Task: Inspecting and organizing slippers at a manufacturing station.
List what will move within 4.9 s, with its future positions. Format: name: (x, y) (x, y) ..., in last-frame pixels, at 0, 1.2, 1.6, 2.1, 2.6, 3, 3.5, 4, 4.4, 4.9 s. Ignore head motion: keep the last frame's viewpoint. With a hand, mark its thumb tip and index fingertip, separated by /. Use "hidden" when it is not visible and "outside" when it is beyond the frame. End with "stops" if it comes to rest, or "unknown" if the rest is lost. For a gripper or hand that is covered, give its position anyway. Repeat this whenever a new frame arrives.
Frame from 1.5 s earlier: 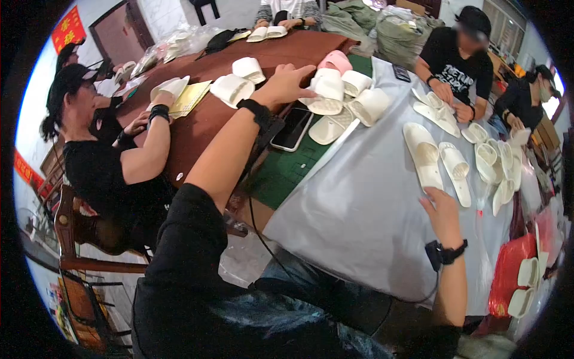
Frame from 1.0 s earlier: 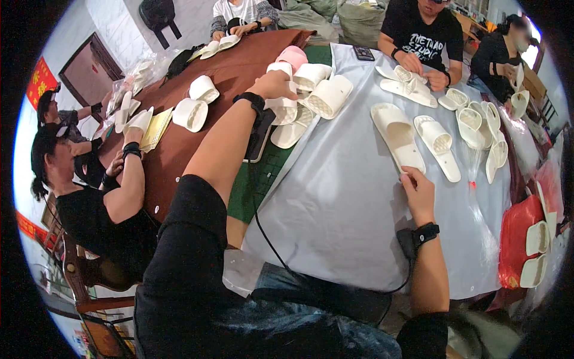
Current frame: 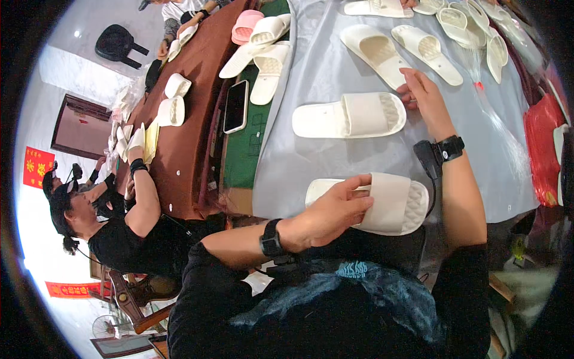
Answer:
white slide slipper: (370, 204) (360, 126) (368, 124) (370, 125) (364, 132) stops
white slide slipper: (349, 116) (349, 116) (349, 116) (327, 114) (320, 142) stops
left hand: (372, 197)/(377, 180) (354, 130)/(349, 121) (325, 106)/(331, 89) (341, 113)/(351, 83) (341, 134)/(353, 89) (350, 119)/(349, 84) (290, 76)/(299, 69) (338, 135)/(350, 99) stops
right hand: (408, 73)/(401, 74) (406, 79)/(401, 83) (394, 93)/(390, 79) (384, 114)/(383, 82) (387, 119)/(377, 87) (387, 113)/(379, 89) (388, 111)/(381, 90) (387, 108)/(380, 92) (478, 99)/(481, 96) (486, 97)/(486, 95)

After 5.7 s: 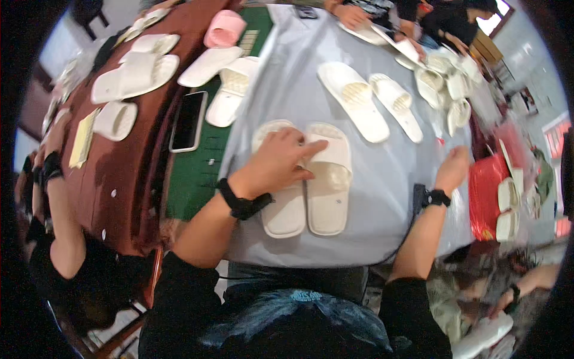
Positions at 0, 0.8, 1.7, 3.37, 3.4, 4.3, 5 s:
left hand: (306, 177)/(324, 145) (297, 170)/(321, 140) (294, 162)/(319, 136) (304, 158)/(323, 133) (304, 158)/(323, 133) (308, 169)/(323, 142) (338, 274)/(375, 253)
right hand: (453, 151)/(456, 151) (433, 183)/(432, 180) (436, 200)/(439, 199) outside outside (443, 209)/(447, 203) (426, 214)/(429, 216)

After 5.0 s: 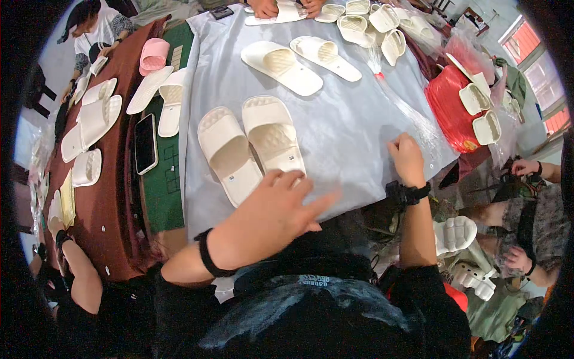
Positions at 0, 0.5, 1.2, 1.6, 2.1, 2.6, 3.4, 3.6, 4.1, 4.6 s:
thin clear plastic tie: hidden hidden (332, 221) (310, 240) (299, 215) (296, 222) (280, 199) (276, 184) (283, 191) (284, 194)
left hand: (311, 224)/(337, 190) (363, 187)/(375, 171) (303, 226)/(306, 209) (278, 232)/(277, 212) (287, 226)/(283, 213) (301, 238)/(291, 229) (281, 214)/(273, 205) (267, 189)/(260, 185) (269, 195)/(262, 192) (272, 201)/(266, 196)
right hand: (394, 144)/(398, 146) (376, 211)/(376, 206) (363, 178)/(360, 171) (318, 214)/(312, 206) (316, 216)/(303, 193) (292, 199)/(307, 213) (275, 176)/(294, 186) (274, 160)/(293, 170) (288, 186)/(300, 189) (294, 194)/(304, 193)

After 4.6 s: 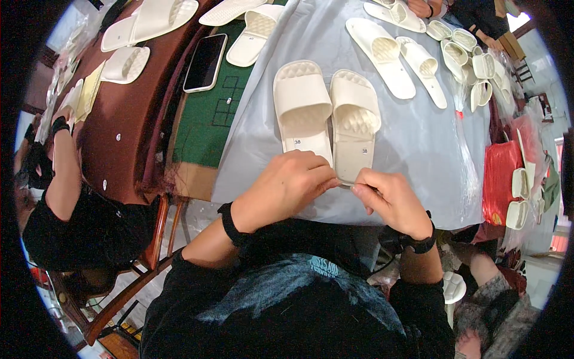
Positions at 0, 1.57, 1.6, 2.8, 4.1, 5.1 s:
left hand: (331, 186)/(328, 179) (278, 71)/(264, 72) (282, 73)/(265, 72) (336, 62)/(332, 61) (305, 51)/(305, 54) (307, 56)/(307, 57)
right hand: (356, 191)/(364, 193) (366, 148)/(362, 142) (367, 147)/(364, 141) (366, 130)/(364, 126) (367, 125)/(364, 117) (370, 66)/(370, 63)

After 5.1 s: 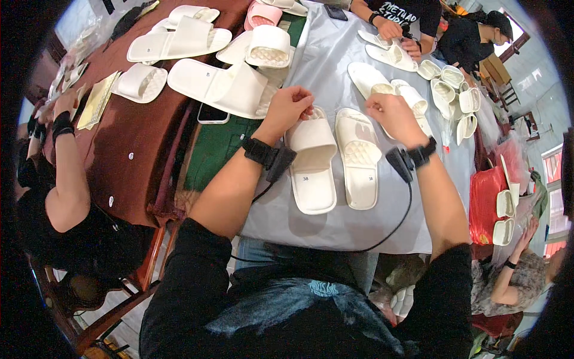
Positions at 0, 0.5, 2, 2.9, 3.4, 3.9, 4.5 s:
white slide slipper: (359, 157) (359, 157) (359, 157) (359, 157) (359, 157) (377, 143) (528, 196)
white slide slipper: (312, 160) (313, 161) (318, 165) (320, 166) (317, 156) (325, 149) (513, 181)
left hand: (314, 99)/(313, 99) (317, 101)/(317, 103) (324, 110)/(319, 107) (323, 110)/(320, 108) (252, 35)/(254, 34) (98, 250)/(117, 208) (310, 126)/(310, 124)
right hand: (369, 110)/(370, 107) (342, 102)/(342, 99) (330, 110)/(332, 107) (330, 109)/(331, 110) (374, 141)/(371, 135) (326, 165)/(343, 152) (518, 176)/(521, 179)

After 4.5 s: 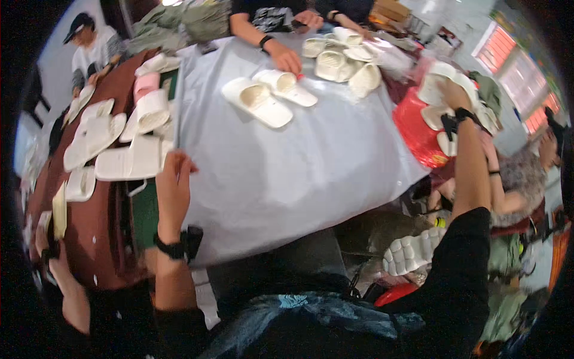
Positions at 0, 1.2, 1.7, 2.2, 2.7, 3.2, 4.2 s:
white slide slipper: (459, 92) (456, 111) stops
white slide slipper: (436, 90) (437, 117) stops
left hand: (188, 159)/(188, 159) (210, 204)/(207, 190) (213, 207)/(213, 193) (196, 209)/(191, 220) (209, 220)/(206, 214) (213, 174)/(212, 170) (321, 286)/(321, 225)
right hand: (438, 82)/(445, 83) (342, 240)/(353, 246) (341, 223)/(347, 228) (329, 215)/(335, 218) (328, 215)/(333, 216) (340, 214)/(344, 211) (388, 282)/(375, 247)

